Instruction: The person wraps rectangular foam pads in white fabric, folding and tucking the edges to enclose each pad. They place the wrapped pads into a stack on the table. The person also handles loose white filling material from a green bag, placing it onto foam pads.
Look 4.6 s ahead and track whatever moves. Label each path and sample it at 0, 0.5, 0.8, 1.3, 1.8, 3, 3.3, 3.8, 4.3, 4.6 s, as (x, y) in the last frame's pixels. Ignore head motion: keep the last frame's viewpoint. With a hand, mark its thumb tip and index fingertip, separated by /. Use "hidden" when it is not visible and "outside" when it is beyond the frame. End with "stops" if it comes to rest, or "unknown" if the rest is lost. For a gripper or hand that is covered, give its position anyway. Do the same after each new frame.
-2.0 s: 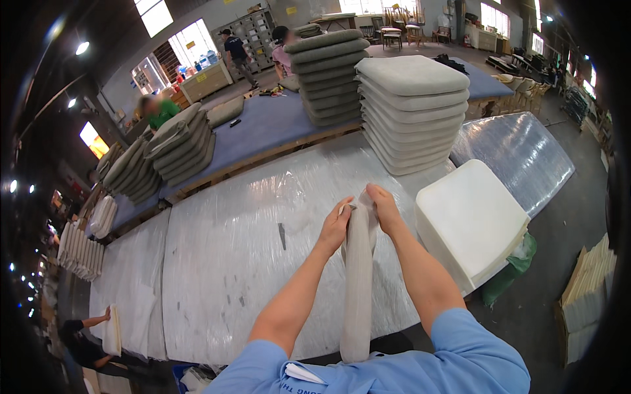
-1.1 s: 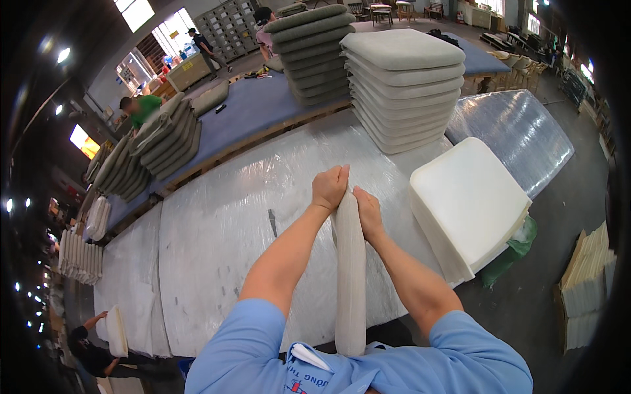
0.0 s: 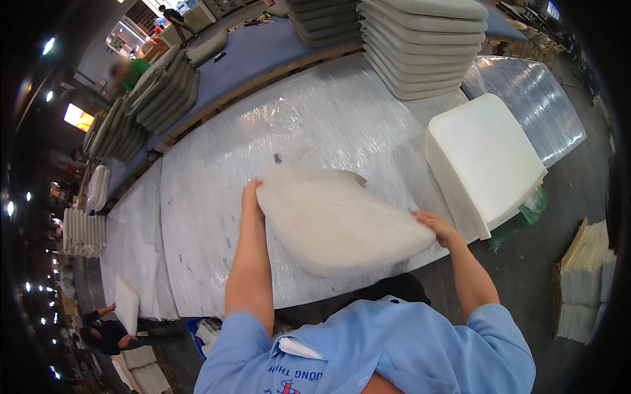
light grey fabric-covered foam cushion: (340, 222) (344, 243) (333, 260) (343, 287) (366, 297) (368, 304) (363, 300) (362, 294) stops
left hand: (261, 178)/(269, 175) (278, 259)/(291, 255) (254, 278)/(266, 267) (288, 309)/(301, 300) (335, 272)/(330, 260) (335, 248)/(331, 253) (333, 240)/(331, 249) (334, 236)/(331, 245) (321, 248)/(318, 255) (322, 247)/(316, 253)
right hand: (417, 210)/(411, 217) (417, 179)/(416, 197) (414, 197)/(410, 212) (413, 263)/(407, 262) (377, 247)/(380, 232) (367, 236)/(373, 236) (364, 225)/(370, 233) (362, 218)/(369, 226) stops

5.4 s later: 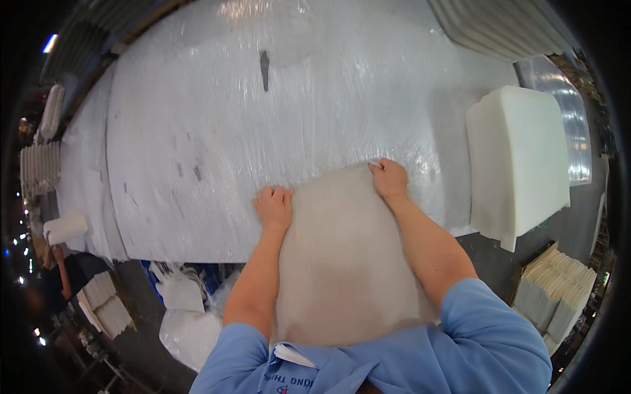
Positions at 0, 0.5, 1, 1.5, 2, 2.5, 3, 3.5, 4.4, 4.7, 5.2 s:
light grey fabric-covered foam cushion: (345, 256) (375, 290) (350, 268) (342, 243) (336, 246) (314, 279) (316, 266) (325, 254) (364, 265) (362, 260) (362, 249)
left hand: (289, 190)/(283, 194) (253, 336)/(276, 326) (193, 286)/(227, 271) (177, 257)/(209, 246) (176, 252)/(209, 239) (404, 251)/(435, 217) (425, 246)/(431, 210) (429, 261)/(418, 205) (404, 227)/(391, 204) (390, 216)/(386, 199) (382, 192)/(384, 180)
right hand: (371, 165)/(377, 169) (480, 279)/(456, 281) (496, 209)/(448, 216) (480, 194)/(441, 190) (476, 196)/(455, 191) (475, 209)/(465, 188) (453, 205)/(453, 199) (483, 195)/(448, 194) (446, 231)/(426, 232) (418, 227)/(408, 225) (397, 191)/(390, 189)

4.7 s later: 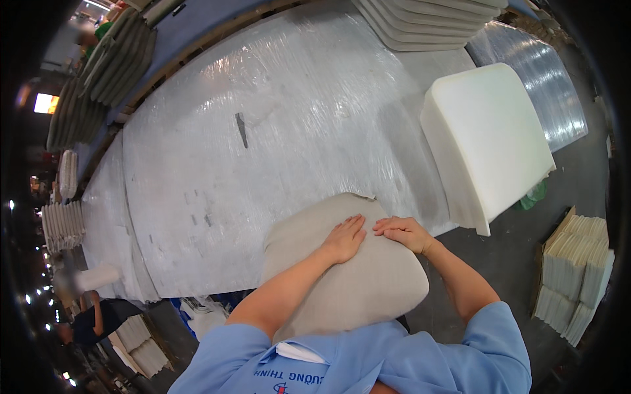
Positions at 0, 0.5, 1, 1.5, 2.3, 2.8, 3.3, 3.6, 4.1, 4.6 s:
light grey fabric-covered foam cushion: (345, 271) (348, 262) (313, 255) (310, 241) (295, 257) (351, 219) (322, 254) (346, 233) (362, 212) (360, 202)
left hand: (364, 230)/(362, 215) (355, 211)/(357, 199) (226, 278)/(247, 268) (219, 264)/(242, 254) (204, 293)/(216, 278) (283, 295)/(283, 261) (312, 313)/(286, 273) (322, 316)/(302, 274) (324, 277)/(329, 229) (389, 113)/(378, 91)
right hand: (386, 234)/(378, 234) (369, 206)/(365, 205) (423, 190)/(385, 203) (411, 161)/(393, 174) (403, 177)/(374, 196) (288, 278)/(303, 269) (309, 227)/(312, 222) (377, 102)/(381, 96) (453, 81)/(425, 83) (426, 102)/(420, 108)

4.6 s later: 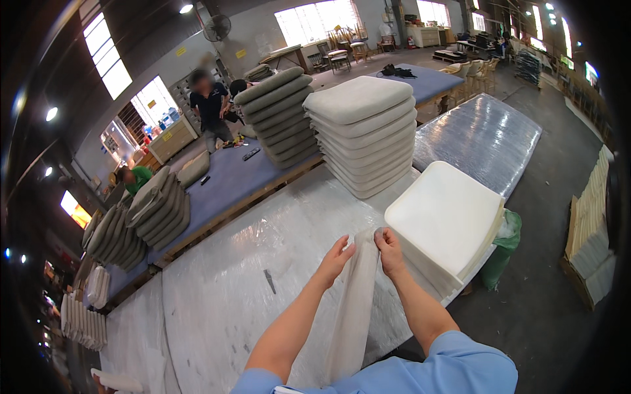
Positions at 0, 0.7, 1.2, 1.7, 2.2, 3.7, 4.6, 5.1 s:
light grey fabric-covered foam cushion: (355, 300) (366, 309) (358, 307) (354, 302) (355, 302) (354, 305) (282, 324) (323, 336)
left hand: (353, 244)/(349, 235) (386, 232)/(385, 229) (368, 233)/(373, 242) (354, 231)/(357, 236) (365, 232)/(366, 234) (354, 227)/(351, 238) (249, 333)/(237, 326) (291, 364)/(305, 364)
right hand: (374, 230)/(373, 235) (376, 215)/(384, 232) (387, 230)/(382, 244) (380, 234)/(369, 246) (377, 244)/(368, 242) (365, 230)/(362, 242) (357, 326)/(361, 337) (360, 309)/(367, 302)

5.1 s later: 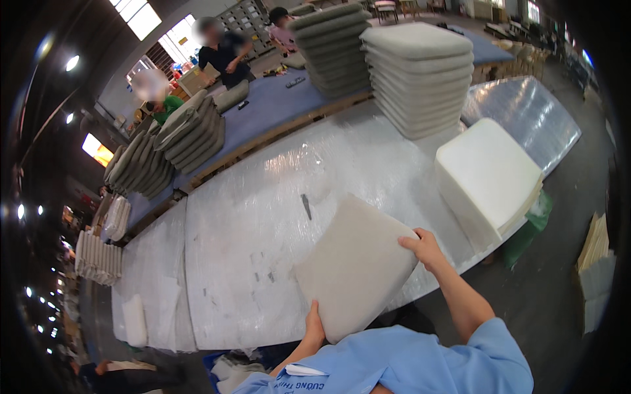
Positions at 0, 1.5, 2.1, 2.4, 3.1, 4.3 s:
light grey fabric-covered foam cushion: (355, 268) (354, 234) (357, 238) (350, 240) (352, 238) (372, 269)
left hand: (315, 298)/(328, 299) (338, 171)/(336, 159) (343, 163)/(349, 168) (338, 160)/(343, 170) (352, 162)/(352, 168) (310, 288)/(300, 290)
right hand: (401, 241)/(406, 236) (348, 160)/(344, 162) (352, 159)/(356, 166) (344, 158)/(349, 167) (345, 158)/(346, 168) (425, 250)/(432, 243)

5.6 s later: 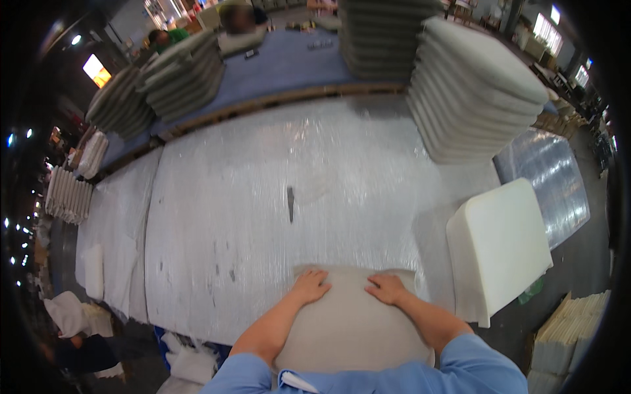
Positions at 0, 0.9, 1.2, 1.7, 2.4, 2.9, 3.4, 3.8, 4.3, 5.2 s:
light grey fabric-covered foam cushion: (355, 320) (371, 328) (374, 335) (370, 325) (426, 298) (549, 76) (509, 57) stops
left hand: (331, 286)/(325, 272) (323, 345)/(337, 344) (329, 353)/(341, 346) (316, 343)/(327, 337) (338, 371)/(331, 341) (505, 28)/(494, 34) (472, 39)/(451, 33) (478, 48)/(459, 40) (465, 208)/(456, 195) (393, 340)/(391, 333)
right hand: (366, 287)/(370, 276) (418, 328)/(432, 306) (450, 322)/(462, 303) (454, 294)/(446, 293) (482, 269)/(470, 249) (587, 121)/(577, 104) (543, 68)/(540, 70) (545, 76)/(541, 75) (504, 229)/(510, 208) (504, 292)/(511, 276)

